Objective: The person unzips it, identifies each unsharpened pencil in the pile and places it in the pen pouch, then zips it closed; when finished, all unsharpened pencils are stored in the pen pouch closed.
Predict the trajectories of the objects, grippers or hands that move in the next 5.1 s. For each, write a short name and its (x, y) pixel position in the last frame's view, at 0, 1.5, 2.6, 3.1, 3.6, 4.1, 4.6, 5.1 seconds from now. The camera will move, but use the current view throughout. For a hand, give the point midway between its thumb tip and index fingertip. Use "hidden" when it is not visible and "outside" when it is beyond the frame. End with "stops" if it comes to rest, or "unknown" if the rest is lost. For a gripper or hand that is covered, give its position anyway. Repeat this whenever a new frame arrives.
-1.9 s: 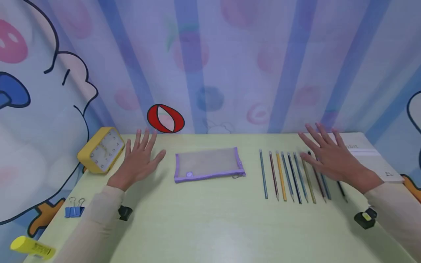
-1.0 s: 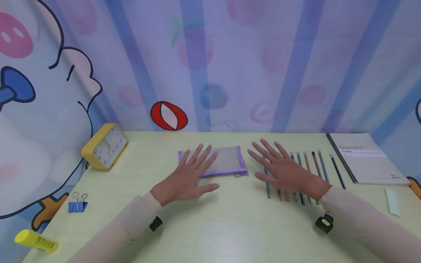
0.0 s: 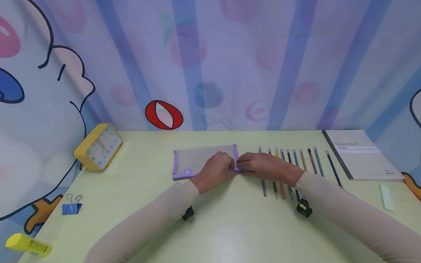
purple mesh zipper pouch: (206, 161) (225, 157) (218, 156) (220, 160) (216, 159) (216, 163) (217, 170) (214, 168)
left hand: (233, 167) (208, 155) (188, 164) (200, 164) (209, 159) (214, 160) stops
right hand: (236, 168) (253, 159) (250, 154) (251, 154) (249, 154) (248, 152) (247, 146) (286, 134)

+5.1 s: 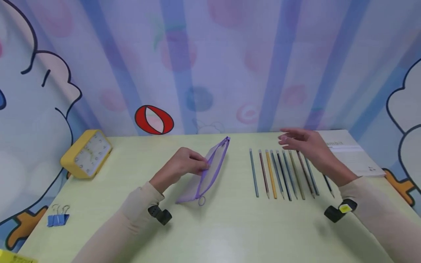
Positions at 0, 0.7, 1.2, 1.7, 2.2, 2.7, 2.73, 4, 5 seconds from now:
teal unsharpened pencil: (311, 172) (311, 172) (311, 170) (290, 165) (261, 158) (221, 174) (220, 173) hidden hidden
right hand: (275, 134) (297, 154) (296, 158) unknown

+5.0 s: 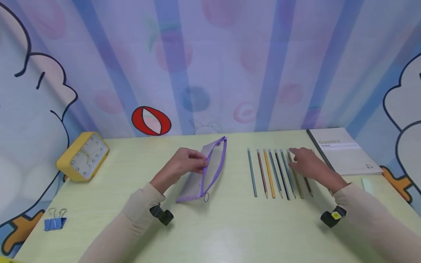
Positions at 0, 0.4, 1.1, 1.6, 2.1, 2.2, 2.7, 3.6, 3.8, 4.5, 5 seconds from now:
tan unsharpened pencil: (295, 174) (295, 174) (280, 163) (268, 155) (227, 170) (222, 169) (213, 170) hidden hidden hidden hidden

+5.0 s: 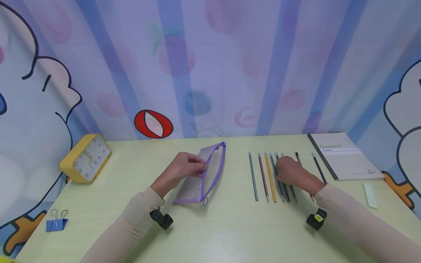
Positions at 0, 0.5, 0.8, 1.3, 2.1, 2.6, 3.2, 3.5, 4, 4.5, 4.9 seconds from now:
dark blue unsharpened pencil: (283, 178) (282, 173) (266, 154) (231, 171) (213, 170) hidden hidden hidden hidden hidden hidden
right hand: (276, 170) (273, 166) (259, 143) (226, 156) (210, 164) (212, 164) (237, 148) (255, 150) (265, 168) (261, 168) (261, 167)

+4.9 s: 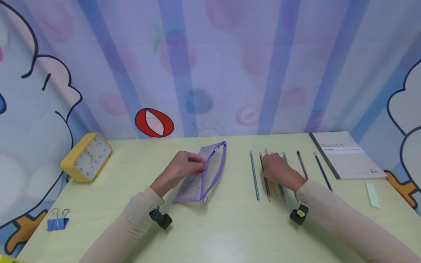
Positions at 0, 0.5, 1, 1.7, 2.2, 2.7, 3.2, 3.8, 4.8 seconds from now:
yellow unsharpened pencil: (272, 172) (252, 157) (218, 172) hidden hidden hidden hidden hidden hidden
light blue unsharpened pencil: (255, 175) (255, 175) (255, 175) (255, 175) (255, 175) (254, 176) (250, 171) (220, 172) hidden
right hand: (263, 166) (245, 145) (216, 159) (220, 154) (244, 153) (248, 168) (242, 166) (217, 161) (214, 164)

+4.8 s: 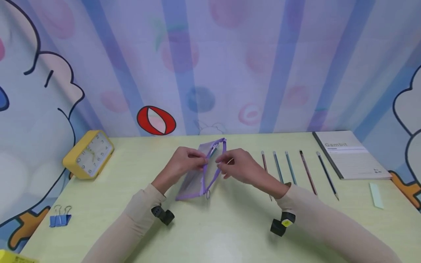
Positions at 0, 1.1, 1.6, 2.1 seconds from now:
purple mesh zipper pouch: (203, 170) (202, 163) (210, 150) hidden
left hand: (208, 158) (208, 172) (207, 162) unknown
right hand: (216, 163) (215, 174) (217, 158) unknown

